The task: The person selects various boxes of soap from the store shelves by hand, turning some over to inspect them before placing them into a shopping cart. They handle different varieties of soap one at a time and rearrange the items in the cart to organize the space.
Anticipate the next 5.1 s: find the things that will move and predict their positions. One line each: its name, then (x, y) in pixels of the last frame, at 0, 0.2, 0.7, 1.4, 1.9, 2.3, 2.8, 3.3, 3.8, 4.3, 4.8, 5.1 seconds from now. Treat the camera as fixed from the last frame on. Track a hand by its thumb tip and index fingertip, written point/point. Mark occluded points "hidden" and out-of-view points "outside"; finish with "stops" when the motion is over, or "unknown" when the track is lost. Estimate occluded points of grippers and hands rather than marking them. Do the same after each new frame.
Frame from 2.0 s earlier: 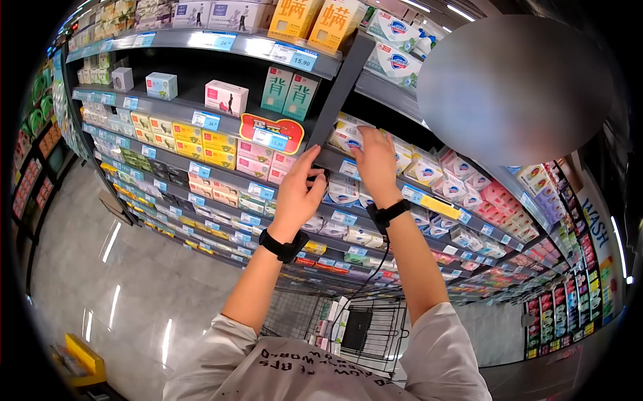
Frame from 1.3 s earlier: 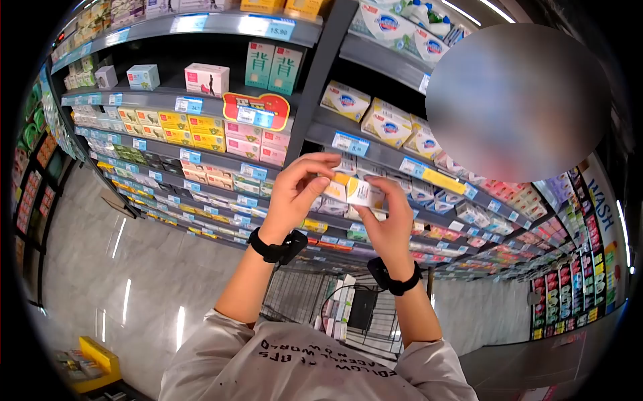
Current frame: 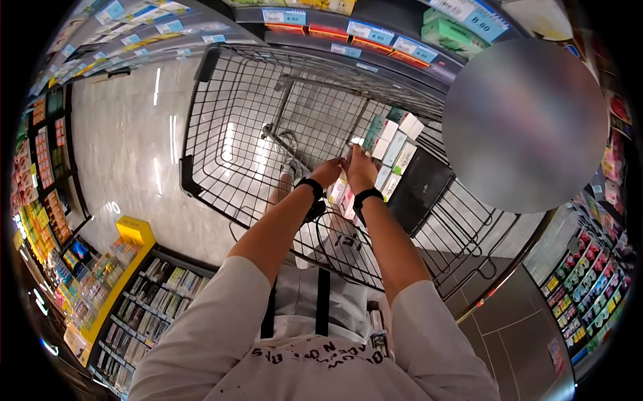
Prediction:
yellow and white soap box: (351, 151) (351, 153) (354, 168) stops
yellow and white soap box: hidden hidden hidden hidden hidden (361, 221) (345, 192) (344, 197) stops
left hand: (340, 166)/(345, 157) (340, 170)/(344, 162) (214, 143)/(231, 133) unknown
right hand: (344, 158)/(354, 145) (350, 161)/(357, 145) (357, 194)/(367, 177) unknown

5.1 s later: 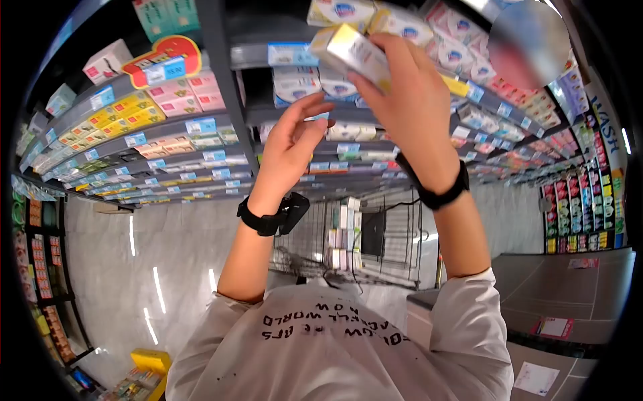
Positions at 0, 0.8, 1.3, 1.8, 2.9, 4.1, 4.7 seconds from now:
yellow and white soap box: (352, 55) (339, 235) (332, 240) (339, 237) stops
yellow and white soap box: (404, 27) hidden hidden hidden (390, 22) (335, 218) (337, 215)
left hand: (326, 124)/(324, 99) (341, 229)/(332, 222) (331, 243)/(325, 234) (314, 220)/(311, 213) (384, 70)/(365, 33) (331, 215)/(327, 207) (322, 212)/(320, 208)
right hand: (362, 79)/(374, 48) (343, 239)/(343, 233) (337, 241)/(334, 238) (361, 231)/(360, 226) (402, 37)/(402, 13) (339, 227)/(339, 221) (346, 232)/(345, 226)

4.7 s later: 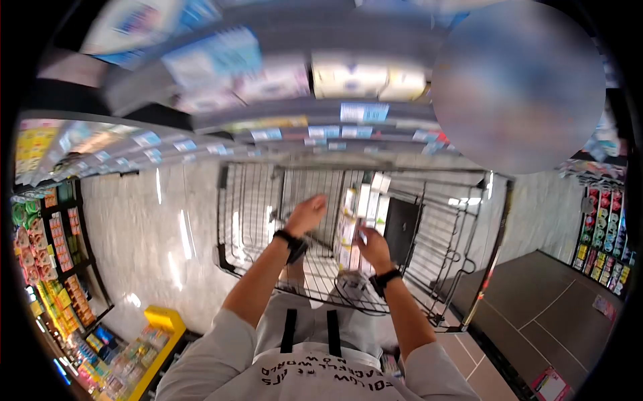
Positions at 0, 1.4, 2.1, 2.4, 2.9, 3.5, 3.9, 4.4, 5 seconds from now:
yellow and white soap box: hidden hidden (356, 199) (356, 202) (424, 186) stops
wire shopping cart: (352, 226) (352, 226) (352, 226) (352, 226) (352, 226) (351, 229) (363, 227) (404, 221) (423, 208)

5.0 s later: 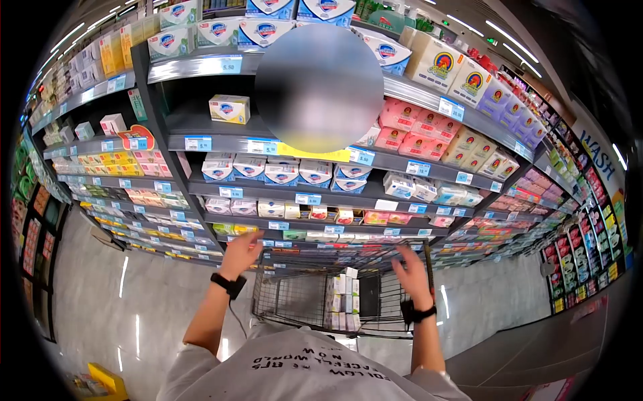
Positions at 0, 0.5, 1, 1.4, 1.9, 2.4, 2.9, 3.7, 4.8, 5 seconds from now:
pale pink and white soap box: hidden (296, 117) (299, 168) (325, 283) (326, 317) (328, 318) (328, 318) (328, 318) hidden hidden
pale pink and white soap box: hidden (318, 94) (318, 94) (318, 94) (318, 94) (318, 94) (318, 94) (310, 95) (329, 313) (330, 317)
left hand: (260, 244)/(260, 233) (289, 148)/(285, 121) (297, 186)/(288, 151) (328, 281)/(319, 272) (327, 316)/(324, 310) (314, 289)/(312, 287) (268, 197)/(274, 188) (299, 108)/(295, 91) (328, 310)/(323, 304) (329, 316)/(327, 308)
right hand: (395, 262)/(399, 248) (311, 124)/(311, 105) (306, 182)/(312, 163) (344, 294)/(345, 289) (324, 315)/(325, 315) (336, 311)/(335, 315) (347, 218)/(348, 208) (328, 99)/(328, 82) (334, 315)/(335, 312) (331, 320)/(332, 319)

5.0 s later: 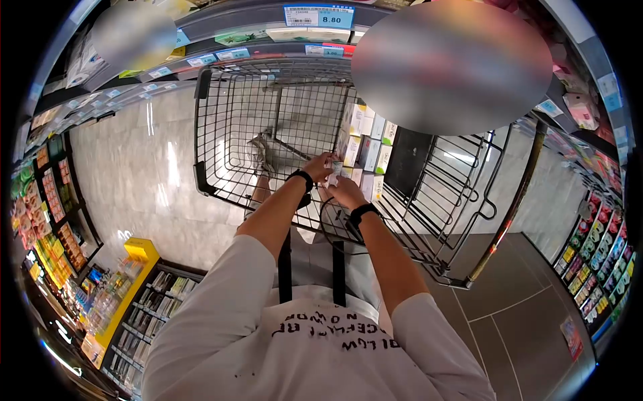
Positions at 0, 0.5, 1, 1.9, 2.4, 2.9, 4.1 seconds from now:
left hand: (332, 169)/(333, 152) (319, 153)/(321, 144) (32, 214)/(35, 189) unknown
right hand: (330, 186)/(335, 177) (342, 182)/(345, 180) (290, 246)/(305, 211) unknown

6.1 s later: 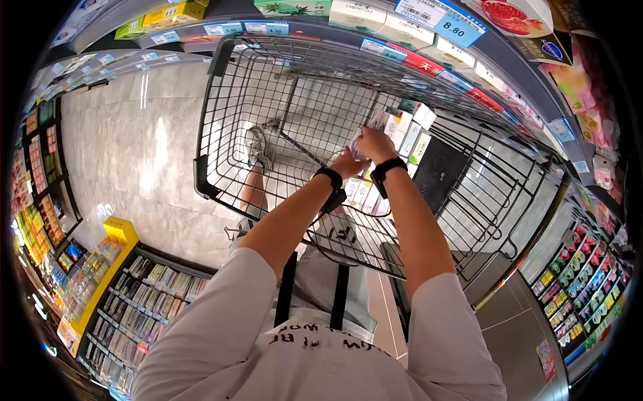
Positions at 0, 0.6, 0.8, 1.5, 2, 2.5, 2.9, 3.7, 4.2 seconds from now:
pink and white soap box: (358, 144) (356, 161) (356, 161) hidden hidden hidden hidden hidden hidden
pale pink and white soap box: (354, 157) (344, 189) (344, 189) hidden hidden hidden hidden hidden hidden
pale pink and white soap box: hidden hidden hidden hidden hidden (388, 197) (365, 122) (375, 124) hidden
pale pink and white soap box: hidden hidden hidden hidden hidden (407, 356) (392, 167) (366, 162) hidden
left hand: (371, 162)/(348, 146) (330, 139)/(330, 135) (156, 146)/(182, 131) unknown
right hand: (362, 133)/(364, 130) (365, 147)/(366, 134) (374, 201)/(375, 188) unknown

